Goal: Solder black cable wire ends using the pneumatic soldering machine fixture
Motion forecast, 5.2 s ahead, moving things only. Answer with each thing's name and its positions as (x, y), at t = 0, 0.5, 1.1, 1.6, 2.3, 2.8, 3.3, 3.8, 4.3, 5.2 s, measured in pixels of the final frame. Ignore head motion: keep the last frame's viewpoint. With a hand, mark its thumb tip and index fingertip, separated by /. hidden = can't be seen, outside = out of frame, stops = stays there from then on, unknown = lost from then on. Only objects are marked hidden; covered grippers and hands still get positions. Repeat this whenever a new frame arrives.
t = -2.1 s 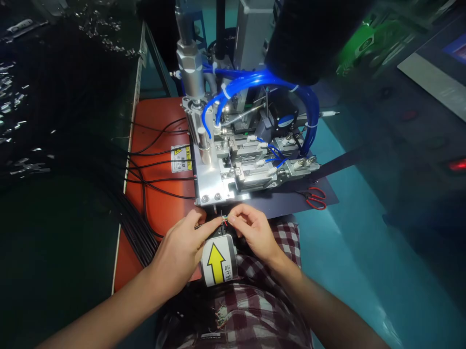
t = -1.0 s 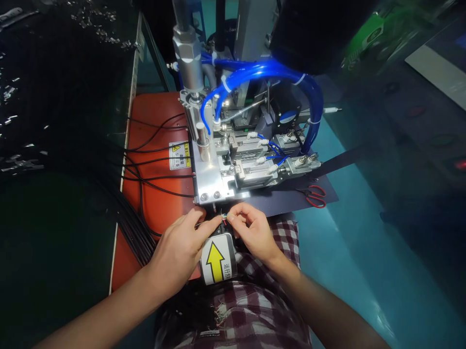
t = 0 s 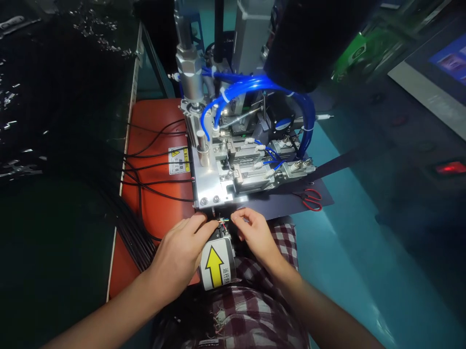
black cable with stripped wire ends: (220, 222) (217, 220) (221, 222) (221, 221) (220, 221) (219, 222) (218, 222) (221, 221) (210, 230) (166, 197)
left hand: (205, 232)/(219, 225) (205, 234)/(218, 226) (206, 232)/(218, 223) (206, 231)/(219, 224) (205, 231)/(218, 224) (204, 233)/(217, 224) (202, 239)/(216, 224) (202, 237)/(218, 223) (180, 255)/(195, 232) (173, 227)/(186, 212)
right hand: (230, 214)/(231, 220) (223, 214)/(225, 222) (232, 218)/(232, 226) (228, 220)/(230, 229) (226, 213)/(230, 223) (225, 212)/(229, 222) (225, 212)/(228, 222) (227, 212)/(228, 225) (225, 214)/(228, 225) (254, 220)/(250, 229)

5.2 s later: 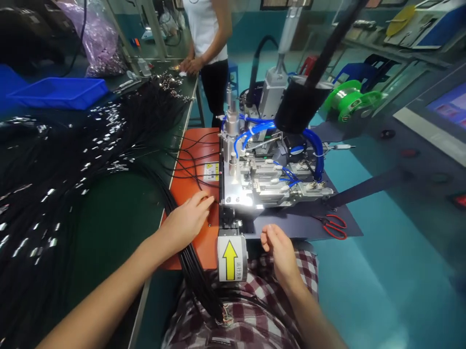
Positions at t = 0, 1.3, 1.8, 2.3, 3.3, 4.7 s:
black cable with stripped wire ends: (204, 193) (214, 192) stops
black cable with stripped wire ends: hidden (254, 234) (251, 229) (247, 228) (246, 228) (247, 233)
left hand: (205, 216)/(214, 208) (253, 234)/(256, 243) (246, 233)/(249, 236) (245, 232)/(248, 235) (248, 232)/(251, 228) (249, 235)/(246, 241)
right hand: (268, 226)/(264, 234) (263, 241)/(260, 244) (260, 226)/(258, 234) (254, 230)/(254, 237) (249, 232)/(246, 237) (249, 226)/(248, 234)

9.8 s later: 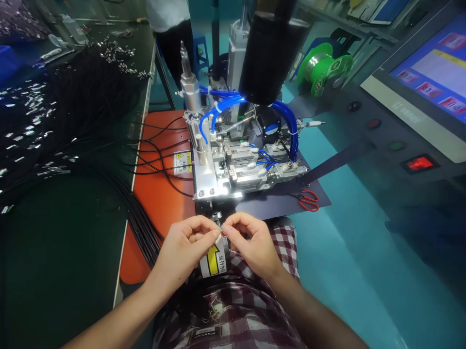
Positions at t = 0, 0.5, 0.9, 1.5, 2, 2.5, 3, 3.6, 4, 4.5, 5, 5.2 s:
black cable with stripped wire ends: (220, 230) (220, 229) (220, 230) (221, 229) (219, 214) stops
left hand: (222, 230)/(220, 238) (222, 231)/(220, 239) (223, 230)/(221, 238) (223, 232)/(223, 238) (208, 223)/(221, 217) (206, 224)/(221, 214) stops
right hand: (224, 227)/(225, 232) (226, 226)/(227, 235) (223, 232)/(226, 235) (224, 226)/(228, 234) (225, 211)/(229, 219) (223, 209)/(226, 216) (223, 210)/(227, 217) stops

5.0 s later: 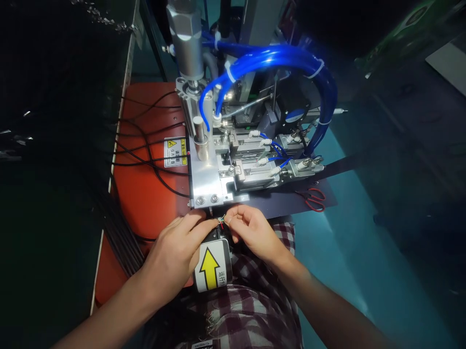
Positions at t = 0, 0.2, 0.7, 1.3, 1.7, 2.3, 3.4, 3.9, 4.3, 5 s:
left hand: (205, 234)/(220, 222) (204, 235)/(218, 221) (203, 234)/(217, 221) (199, 235)/(216, 223) (192, 240)/(212, 222) (196, 235)/(214, 222) (195, 234)/(211, 222) (198, 233)/(212, 225) (199, 233)/(214, 225) (191, 243)/(209, 223)
right hand: (224, 216)/(227, 223) (228, 218)/(229, 225) (228, 215)/(232, 225) (223, 214)/(225, 222) (222, 227)/(223, 233) (230, 214)/(230, 222) (226, 212)/(226, 224) (224, 212)/(227, 222) (224, 213)/(228, 221) (223, 216)/(226, 224)

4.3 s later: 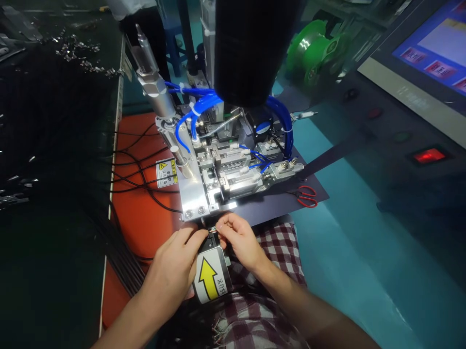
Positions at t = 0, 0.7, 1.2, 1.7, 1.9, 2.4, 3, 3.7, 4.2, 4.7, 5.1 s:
black cable with stripped wire ends: (211, 230) (210, 233) (210, 234) (197, 242) (197, 241) (187, 242) (160, 215) stops
black cable with stripped wire ends: hidden hidden hidden hidden hidden hidden (152, 329) (197, 299) (221, 290) (219, 260) (230, 290)
left hand: (195, 245)/(209, 236) (189, 256)/(204, 235) (193, 250)/(209, 235) (176, 280)/(174, 246) (177, 279)/(174, 244) (174, 276)/(173, 242) (141, 328)/(147, 347) (181, 294)/(188, 281) (215, 298)/(222, 305) (220, 265)/(216, 269) (236, 298)/(234, 305)
right hand: (216, 223)/(221, 230) (214, 226)/(219, 233) (214, 227)/(219, 234) (214, 227)/(218, 236) (214, 226)/(218, 235) (242, 227)/(242, 235) (250, 234)/(252, 244) (228, 279)/(229, 278) (252, 254)/(249, 258) (228, 250)/(228, 255) (239, 278)/(229, 291)

